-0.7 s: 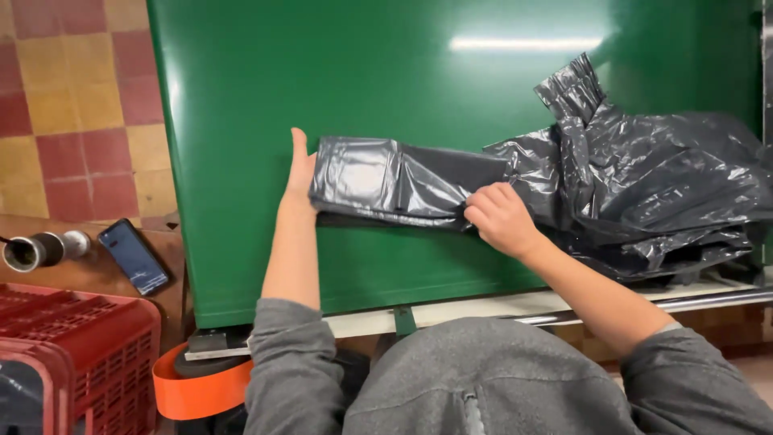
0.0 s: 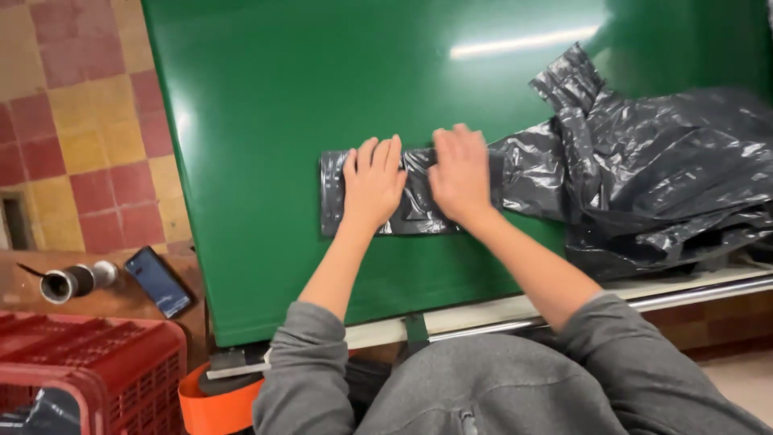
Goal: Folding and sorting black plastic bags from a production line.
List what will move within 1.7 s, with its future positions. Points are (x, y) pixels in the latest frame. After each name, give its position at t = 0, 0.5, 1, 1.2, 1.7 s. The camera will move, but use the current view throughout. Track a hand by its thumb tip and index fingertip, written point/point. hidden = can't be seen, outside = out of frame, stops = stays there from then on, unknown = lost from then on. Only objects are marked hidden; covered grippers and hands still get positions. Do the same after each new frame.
folded black plastic bag: (411, 191) (396, 189) (384, 171) (376, 173) (383, 178)
left hand: (406, 172)/(397, 137) (347, 167)/(343, 159) (360, 237)/(340, 176) (342, 250)/(336, 226) (341, 185)/(344, 206)
right hand: (431, 168)/(436, 135) (440, 137)/(438, 133) (429, 166)/(436, 121) (404, 221)/(391, 182) (418, 191)/(408, 192)

